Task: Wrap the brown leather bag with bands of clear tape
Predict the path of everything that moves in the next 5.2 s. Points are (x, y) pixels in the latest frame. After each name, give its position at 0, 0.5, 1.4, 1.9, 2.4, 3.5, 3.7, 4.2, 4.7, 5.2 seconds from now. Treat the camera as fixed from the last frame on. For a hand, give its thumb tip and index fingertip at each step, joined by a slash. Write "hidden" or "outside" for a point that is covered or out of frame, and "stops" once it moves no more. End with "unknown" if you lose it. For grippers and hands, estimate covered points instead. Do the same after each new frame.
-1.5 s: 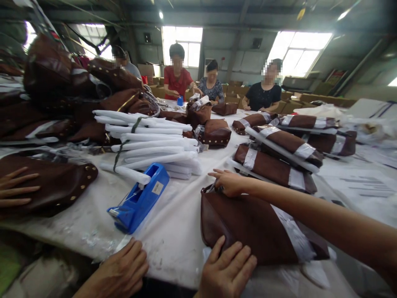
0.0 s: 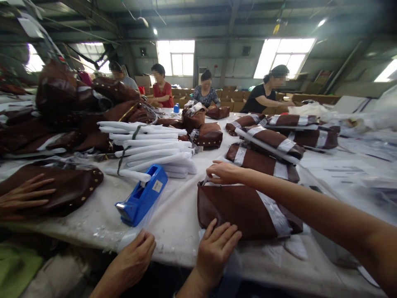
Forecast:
translucent white wrapping strip: (206, 180) (214, 200) (224, 199) (232, 203) (229, 206) (229, 214) (228, 212) (228, 210) (227, 213) (228, 214)
left hand: (232, 239)/(242, 233) (232, 239)/(242, 234) (227, 240)/(240, 233) (225, 239)/(232, 236) (222, 237)/(231, 226) (220, 236)/(233, 227) (221, 236)/(233, 227) (227, 245)/(232, 226) (225, 242)/(235, 232) (225, 241)/(234, 232)
right hand: (211, 180)/(210, 179) (229, 174)/(223, 172) (228, 199)/(218, 197) (236, 204)/(226, 202) (243, 242)/(231, 235) outside/(241, 292) (251, 279)/(243, 266) (242, 251)/(233, 241) (252, 286)/(236, 271) (245, 285)/(233, 277)

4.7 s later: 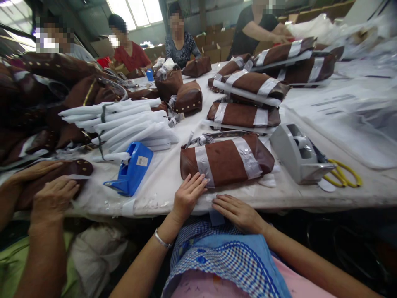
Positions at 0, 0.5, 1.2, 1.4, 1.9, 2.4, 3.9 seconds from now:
left hand: (204, 190)/(209, 181) (204, 189)/(209, 180) (202, 187)/(206, 183) (202, 188)/(205, 180) (202, 192)/(209, 179) (205, 185)/(205, 171) (200, 178)/(197, 164)
right hand: (227, 213)/(214, 207) (219, 213)/(210, 210) (210, 174)/(203, 174) (208, 173)/(204, 173) (205, 168)/(208, 161) (277, 153)/(279, 144) (299, 187)/(286, 184)

